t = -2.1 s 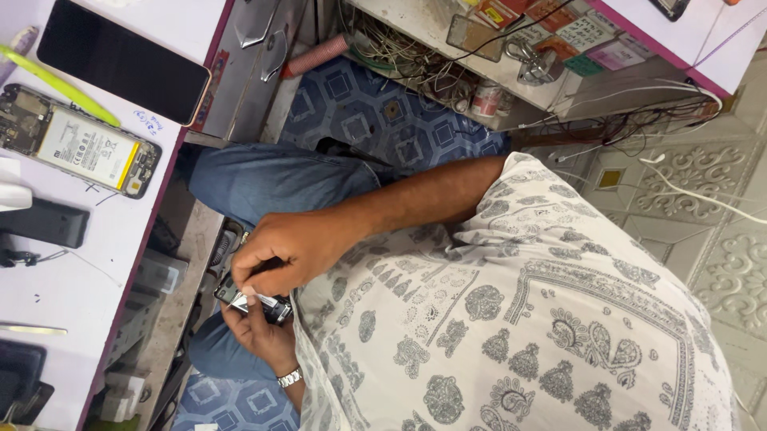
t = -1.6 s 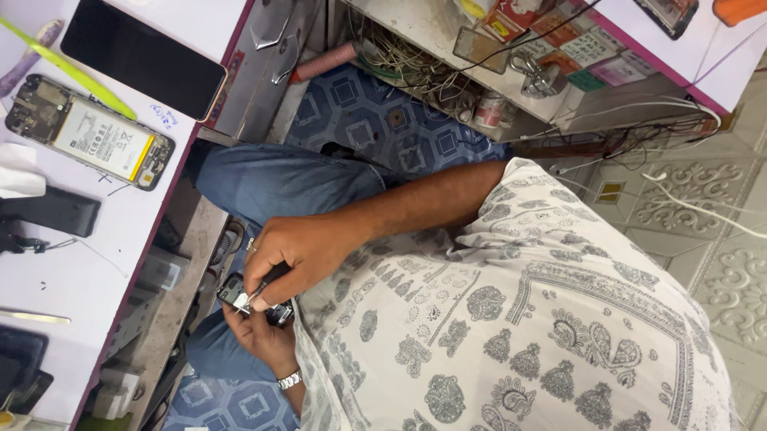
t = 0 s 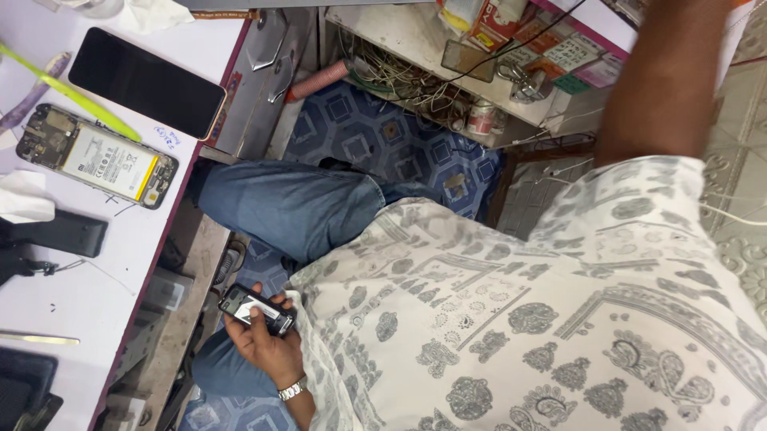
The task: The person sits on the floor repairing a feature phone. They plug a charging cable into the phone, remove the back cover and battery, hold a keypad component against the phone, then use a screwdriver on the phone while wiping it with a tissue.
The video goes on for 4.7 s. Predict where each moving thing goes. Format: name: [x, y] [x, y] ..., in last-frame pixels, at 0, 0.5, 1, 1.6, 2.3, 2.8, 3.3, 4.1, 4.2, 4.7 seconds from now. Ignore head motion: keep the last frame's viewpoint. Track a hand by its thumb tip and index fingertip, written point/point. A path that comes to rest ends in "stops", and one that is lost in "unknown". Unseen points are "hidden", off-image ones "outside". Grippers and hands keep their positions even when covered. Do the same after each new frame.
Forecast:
black feature phone: [258, 310] [255, 309] [254, 308] [254, 308] [254, 308] [252, 314] [264, 314] [193, 421] [188, 424] [201, 419]
slim dark precision screwdriver: hidden hidden hidden hidden hidden hidden hidden [314, 296] [317, 299] [295, 256]
black tester circuit board with tape: hidden hidden hidden hidden hidden hidden hidden [228, 347] [229, 350] [251, 335]
left hand: [254, 308]/[233, 296] [252, 307]/[229, 297] [251, 306]/[229, 295] [250, 305]/[229, 294] [250, 307]/[229, 294] [249, 312]/[228, 299] [262, 312]/[226, 301] [232, 392]/[186, 404] [231, 392]/[178, 411] [242, 387]/[204, 398]

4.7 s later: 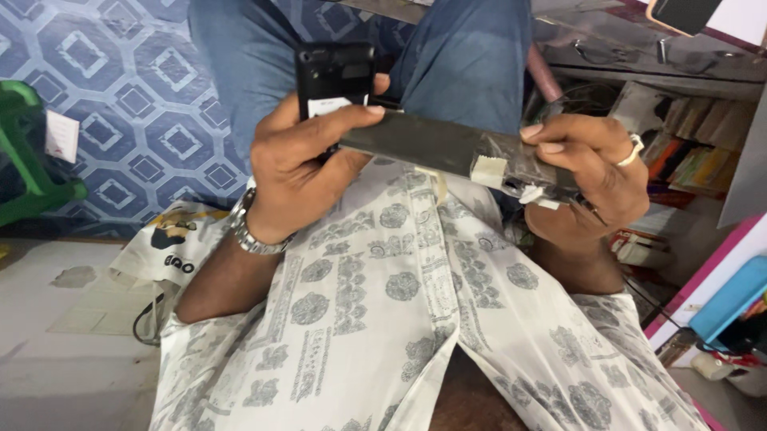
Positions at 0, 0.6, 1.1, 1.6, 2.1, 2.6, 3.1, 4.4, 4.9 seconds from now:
black feature phone: [336, 98] [345, 140] [354, 128] [360, 124] [365, 128] [359, 122] [362, 126] [362, 133] [362, 122]
slim dark precision screwdriver: [585, 206] [619, 192] [616, 198] [614, 197] [611, 172] [610, 175] [617, 177] [631, 217] [604, 168]
black tester circuit board with tape: [461, 153] [493, 166] [478, 164] [472, 148] [469, 140] [469, 143] [483, 146] [486, 172] [463, 154]
left hand: [379, 142]/[376, 105] [384, 179]/[389, 152] [384, 185]/[388, 153] [383, 175]/[390, 162] [389, 191]/[388, 173] [381, 186]/[387, 162] [387, 204]/[384, 178] [380, 196]/[386, 172] [381, 174]/[386, 148]
right hand: [536, 160]/[546, 144] [539, 159]/[569, 126] [548, 189]/[566, 146] [569, 168]/[607, 116] [576, 146]/[578, 99] [575, 147]/[582, 96] [580, 150]/[598, 102] [588, 210]/[632, 135] [571, 164]/[553, 152]

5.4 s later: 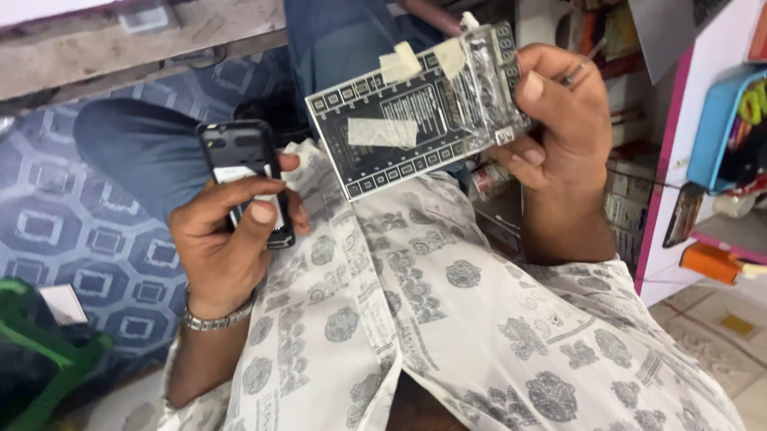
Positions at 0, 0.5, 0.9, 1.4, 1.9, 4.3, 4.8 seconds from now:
black feature phone: [247, 183] [237, 186] [232, 181] [232, 180] [231, 179] [289, 154] [265, 151]
slim dark precision screwdriver: [568, 79] [555, 57] [552, 53] [559, 54] [552, 58] hidden hidden
black tester circuit board with tape: [417, 113] [406, 68] [398, 58] [388, 57] [383, 73] hidden hidden
left hand: [265, 203]/[279, 190] [257, 205]/[266, 188] [251, 204]/[259, 186] [252, 201]/[260, 184] [252, 197]/[260, 180] [272, 164]/[297, 161] [253, 159]/[276, 154]
right hand: [534, 82]/[509, 91] [527, 58]/[502, 61] [521, 51]/[497, 53] [511, 63]/[503, 50] [503, 72]/[491, 52] unknown

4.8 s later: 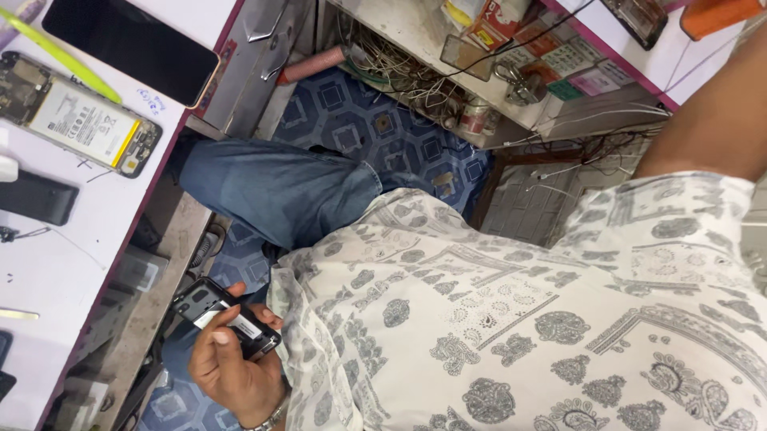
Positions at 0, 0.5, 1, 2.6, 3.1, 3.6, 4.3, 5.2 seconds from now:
black feature phone: [226, 320] [219, 321] [199, 371] [188, 394] [193, 385] [167, 402] outside outside
left hand: [220, 333]/[237, 312] [214, 327]/[160, 308] [182, 388]/[184, 342] [208, 384]/[184, 371] [213, 373]/[192, 361] [187, 385]/[167, 373] [152, 426]/outside [160, 426]/[135, 426]
right hand: [602, 6]/outside outside [267, 233]/[235, 221] unknown

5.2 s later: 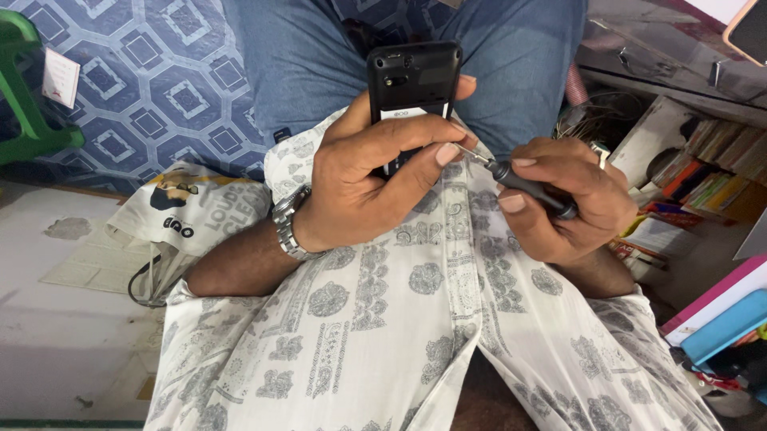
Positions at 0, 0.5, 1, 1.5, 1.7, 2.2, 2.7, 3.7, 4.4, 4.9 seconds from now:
black feature phone: [410, 111] [409, 108] [413, 112] [427, 115] [441, 122] [446, 126] [454, 123] [452, 121] stops
thick grey screwdriver with metal chuck: [527, 186] [531, 182] [535, 177] [559, 183] [555, 193] [549, 187] [553, 166] [536, 175] stops
left hand: [449, 153]/[460, 133] [447, 148]/[460, 129] [448, 149]/[460, 128] [429, 139]/[424, 40] [443, 151]/[448, 70] [455, 161]/[472, 85] [454, 151]/[471, 87] [453, 151]/[464, 79] [453, 149]/[466, 77] [452, 148]/[469, 72]
right hand: [507, 187]/[526, 162] [511, 182]/[528, 156] [518, 177]/[526, 153] [546, 183]/[572, 159] [535, 196]/[568, 169] [529, 189]/[561, 164] [534, 160]/[570, 140] [495, 178]/[547, 151] [502, 171]/[550, 155] [494, 164]/[551, 143]

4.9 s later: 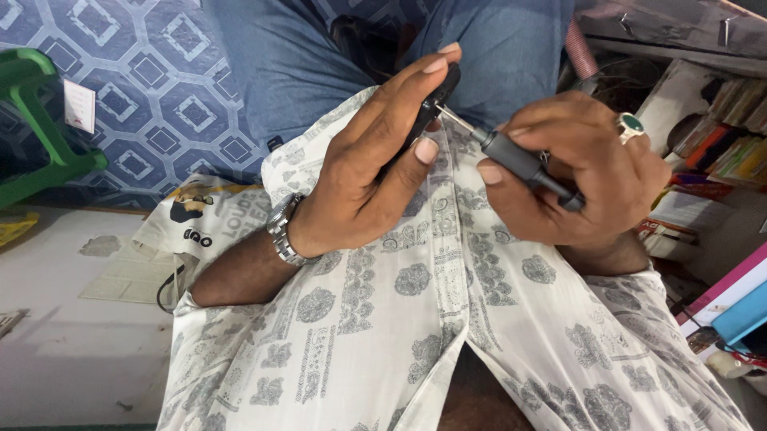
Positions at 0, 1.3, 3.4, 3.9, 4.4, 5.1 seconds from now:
black feature phone: [425, 113] [426, 111] [384, 124] [434, 144] [429, 155] [410, 161]
thick grey screwdriver with metal chuck: [515, 159] [513, 152] hidden [578, 158] [586, 157] [559, 157]
white tissue: hidden hidden hidden [452, 166] [467, 159] [452, 143]
left hand: [429, 143]/[437, 67] [433, 139]/[442, 65] [381, 125]/[374, 28] [426, 188]/[430, 85] [445, 185]/[462, 127] [429, 170]/[446, 128]

